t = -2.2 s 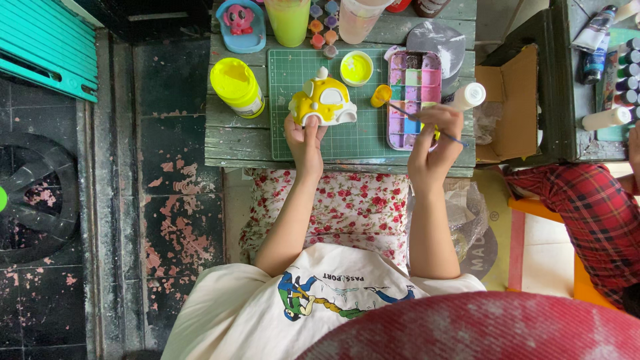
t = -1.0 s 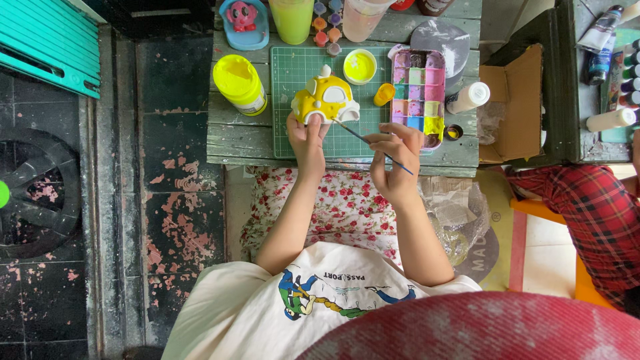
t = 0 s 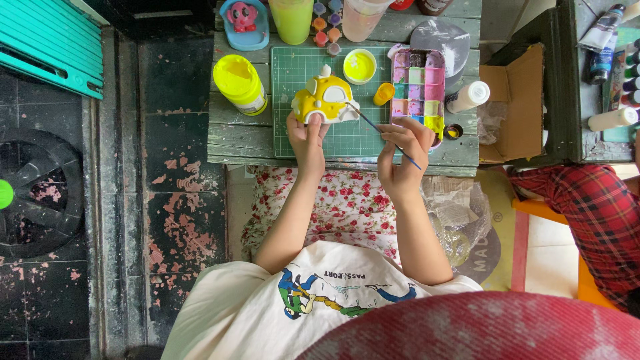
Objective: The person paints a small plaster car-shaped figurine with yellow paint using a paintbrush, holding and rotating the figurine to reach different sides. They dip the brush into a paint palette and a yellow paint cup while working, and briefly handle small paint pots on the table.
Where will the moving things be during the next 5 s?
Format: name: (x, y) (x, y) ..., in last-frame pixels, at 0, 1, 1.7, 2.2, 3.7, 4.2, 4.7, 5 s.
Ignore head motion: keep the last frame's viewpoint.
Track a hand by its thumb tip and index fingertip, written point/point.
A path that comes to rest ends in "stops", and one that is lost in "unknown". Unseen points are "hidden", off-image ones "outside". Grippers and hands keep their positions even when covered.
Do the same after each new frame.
thin blue paintbrush: (383, 135) (423, 106) (408, 101) (400, 123) (382, 126) (378, 139) stops
right hand: (389, 139)/(386, 137) (428, 108)/(426, 105) (408, 103)/(409, 99) (416, 124)/(414, 122) (394, 126)/(393, 125) (386, 135)/(384, 135) (380, 136)/(380, 137) (380, 137)/(378, 139)

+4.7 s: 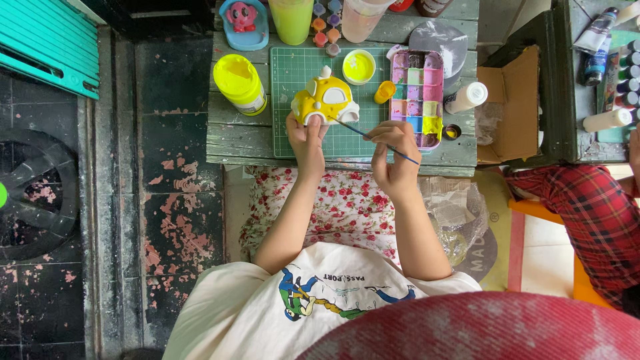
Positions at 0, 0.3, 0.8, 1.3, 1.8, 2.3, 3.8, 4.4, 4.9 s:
thin blue paintbrush: (373, 139) (377, 141) (371, 138) (379, 141) (380, 143) (381, 142) (383, 127) (377, 131) (390, 120)
right hand: (379, 137)/(379, 137) (379, 138)/(377, 139) (376, 139)/(373, 139) (384, 142)/(382, 141) (383, 143)/(382, 142) (383, 143)/(382, 142) (382, 126)/(379, 121) (378, 132)/(373, 126) (392, 122)/(389, 118)

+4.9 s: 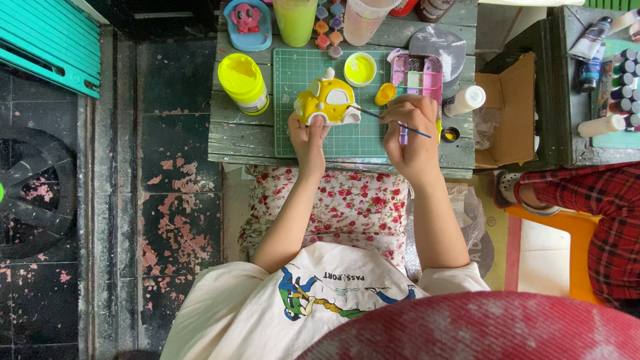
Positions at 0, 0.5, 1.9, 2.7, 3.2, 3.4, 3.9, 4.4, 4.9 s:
thin blue paintbrush: (390, 121) (396, 121) (389, 127) (401, 95) (425, 95) (432, 120) (382, 131) (383, 128) (388, 121)
left hand: (317, 115)/(305, 102) (316, 115)/(304, 102) (304, 116)/(302, 100) stops
right hand: (392, 123)/(389, 120) (400, 120)/(397, 118) (398, 126)/(395, 127) (402, 94)/(405, 94) (428, 95)/(426, 94) (439, 120)/(436, 116) (388, 127)/(387, 126) (390, 126)/(388, 125) (397, 121)/(394, 120)

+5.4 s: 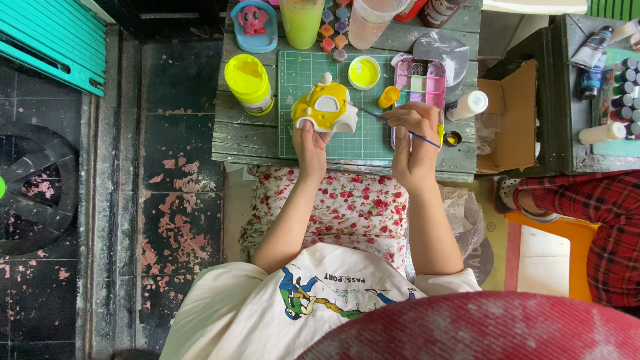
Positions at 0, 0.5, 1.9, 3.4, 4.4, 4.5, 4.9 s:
yellow and white plaster car figurine: (324, 108) (323, 110) (344, 143) stops
thin blue paintbrush: (393, 124) (411, 127) (427, 161) (428, 161) (408, 172) (410, 176) (406, 178)
left hand: (305, 116)/(308, 99) (301, 117)/(309, 98) (316, 129)/(341, 124) (318, 129)/(345, 125) (316, 130)/(336, 124) stops
right hand: (400, 123)/(397, 123) (423, 124)/(420, 122) (427, 152)/(430, 150) (428, 149)/(431, 147) (414, 170)/(417, 164) (413, 173)/(415, 167) (407, 173)/(410, 169)

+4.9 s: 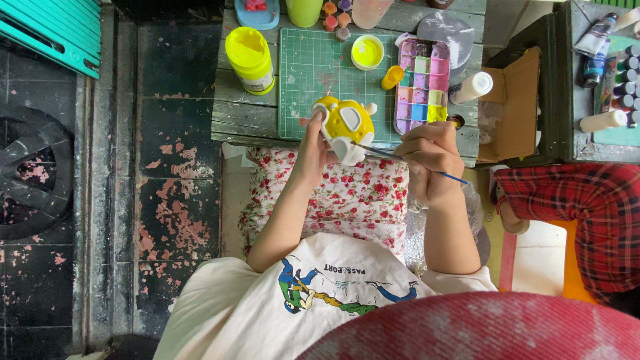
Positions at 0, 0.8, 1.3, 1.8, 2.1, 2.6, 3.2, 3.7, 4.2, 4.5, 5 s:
yellow and white plaster car figurine: (344, 127) (343, 127) (344, 128) (344, 128) (336, 113) (327, 92) stops
thin blue paintbrush: (408, 162) (406, 159) (403, 164) (407, 166) (483, 135) (459, 119) (415, 98) (413, 91) (405, 124) (389, 119) (380, 124)
left hand: (317, 116)/(334, 109) (315, 116)/(330, 108) (317, 117)/(330, 109) (322, 116)/(328, 115) (314, 103)/(320, 99) (307, 90)/(306, 75) (309, 96)/(303, 81) (309, 94)/(304, 79) (306, 95)/(307, 85) stops
right hand: (409, 157)/(412, 154) (409, 157)/(411, 152) (402, 159)/(406, 157) (408, 161)/(409, 157) (505, 145)/(493, 132) (465, 123)/(463, 117) (417, 99)/(415, 96) (410, 91)/(411, 89) (417, 124)/(414, 124) (398, 117)/(396, 115) (389, 122)/(388, 121)

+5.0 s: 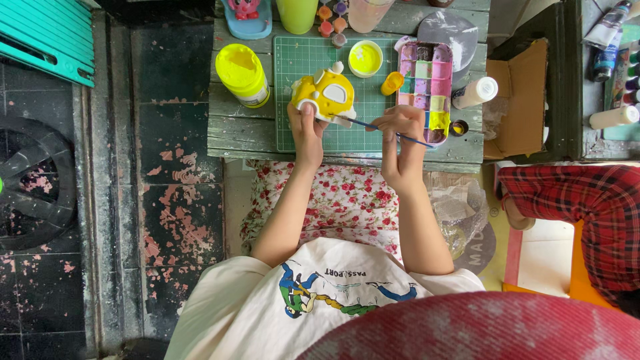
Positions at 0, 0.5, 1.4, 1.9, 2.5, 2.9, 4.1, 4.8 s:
thin blue paintbrush: (381, 130) (390, 128) (389, 128) (391, 128) (404, 126) (383, 134) (398, 136) (399, 142)
left hand: (304, 102)/(306, 90) (305, 103)/(304, 90) (303, 102)/(304, 89) (302, 103)/(302, 87) (294, 103)/(304, 83) (289, 104)/(303, 87) (308, 108)/(305, 90) (308, 110)/(305, 88)
right hand: (390, 128)/(389, 127) (397, 125)/(397, 127) (395, 125)/(394, 126) (399, 126)/(400, 125) (414, 123)/(412, 124) (393, 132)/(392, 132) (408, 138)/(405, 137) (405, 141)/(405, 141)

